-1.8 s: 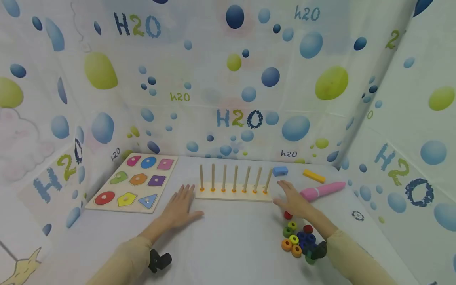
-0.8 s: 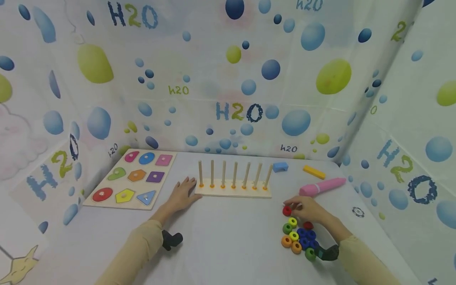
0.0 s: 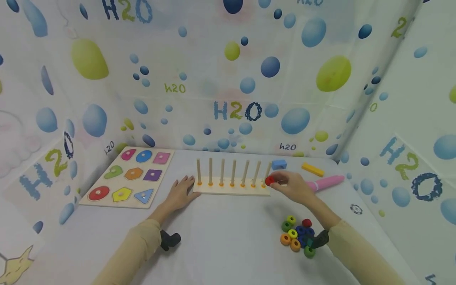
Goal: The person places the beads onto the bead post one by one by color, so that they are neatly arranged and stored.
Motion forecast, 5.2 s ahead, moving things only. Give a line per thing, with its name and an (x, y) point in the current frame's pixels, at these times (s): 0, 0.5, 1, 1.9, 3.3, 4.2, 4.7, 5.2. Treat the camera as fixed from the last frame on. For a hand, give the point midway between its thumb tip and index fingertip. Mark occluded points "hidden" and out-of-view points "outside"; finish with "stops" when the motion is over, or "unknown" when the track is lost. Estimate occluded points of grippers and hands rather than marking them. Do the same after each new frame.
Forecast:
red wooden bead: (269, 180) (220, 156) (200, 156) (200, 182) stops
red wooden bead: (306, 223) (306, 223) (306, 223) hidden (307, 223) (300, 200) (266, 160) (222, 153)
right hand: (264, 181) (216, 156) (194, 157) (225, 153) (303, 223) (294, 198) (260, 160) (216, 151)

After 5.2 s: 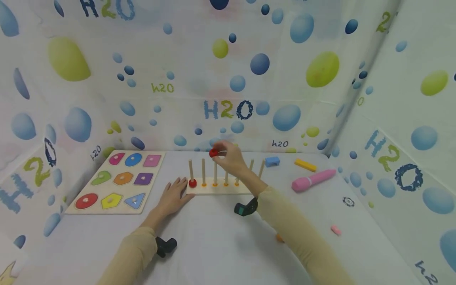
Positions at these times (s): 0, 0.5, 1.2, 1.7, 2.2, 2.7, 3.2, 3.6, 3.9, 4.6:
red wooden bead: (214, 153) (193, 157) (193, 179) stops
yellow wooden bead: (286, 216) (286, 216) (286, 216) (286, 216) (286, 216) (287, 216) (281, 201) (260, 177) (232, 159) (203, 158)
right hand: (208, 152) (186, 155) (192, 155) (243, 163) (278, 198) (279, 213) (274, 197) (254, 174) (228, 157) (197, 155)

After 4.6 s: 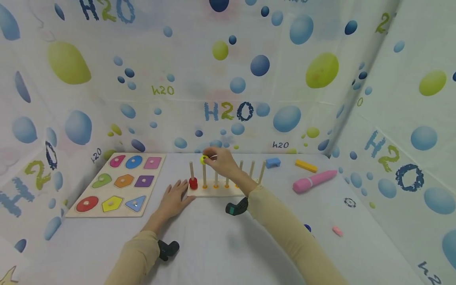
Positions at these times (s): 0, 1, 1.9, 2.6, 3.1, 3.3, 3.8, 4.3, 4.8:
yellow wooden bead: (204, 159) (205, 185) stops
yellow wooden bead: (290, 231) (290, 231) (290, 230) (290, 214) (252, 172) (234, 163) (205, 157) (205, 181) (205, 181)
right hand: (198, 157) (258, 177) (284, 223) (282, 211) (247, 170) (230, 161) (201, 155) (199, 155) (220, 158)

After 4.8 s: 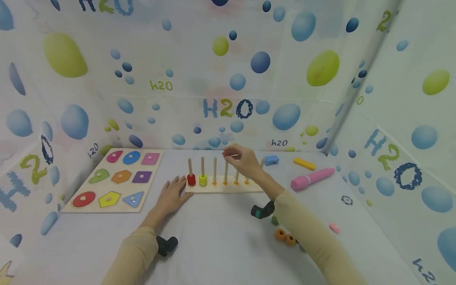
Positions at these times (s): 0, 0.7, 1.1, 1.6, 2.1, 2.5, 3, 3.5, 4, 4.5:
green wooden bead: (274, 221) (274, 221) (274, 221) (277, 218) (259, 184) (231, 159) (215, 152) (215, 181) stops
right hand: (219, 155) (259, 185) (265, 210) (266, 215) (250, 182) (222, 160) (206, 152) (213, 151) (248, 160) (281, 189)

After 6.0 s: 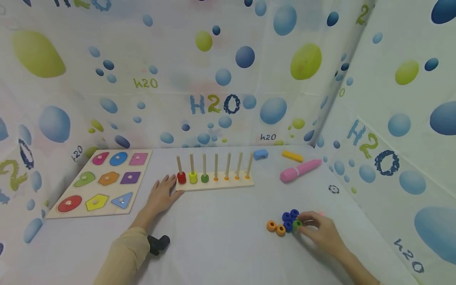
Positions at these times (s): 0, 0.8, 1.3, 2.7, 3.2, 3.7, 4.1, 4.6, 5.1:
green wooden bead: (297, 226) (229, 162) (206, 153) (205, 175) stops
orange wooden bead: (271, 226) (271, 226) (271, 226) (271, 226) (271, 226) (271, 226) (271, 224) (268, 222) (245, 177)
right hand: (291, 223) (225, 160) (200, 151) (256, 179) (281, 200) (273, 209) (260, 221) (260, 220) (236, 175)

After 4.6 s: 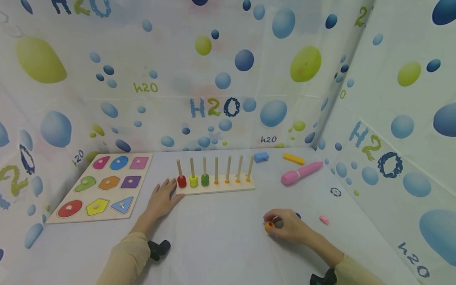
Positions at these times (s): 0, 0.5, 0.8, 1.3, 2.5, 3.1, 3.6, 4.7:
orange wooden bead: (269, 226) (245, 180) (224, 160) (217, 157) (216, 181) stops
orange wooden bead: (281, 234) (281, 234) (281, 234) (281, 234) (281, 234) (281, 234) (284, 235) (246, 179)
right hand: (261, 224) (236, 179) (216, 158) (208, 154) (249, 190) (266, 224) (273, 235) (237, 178)

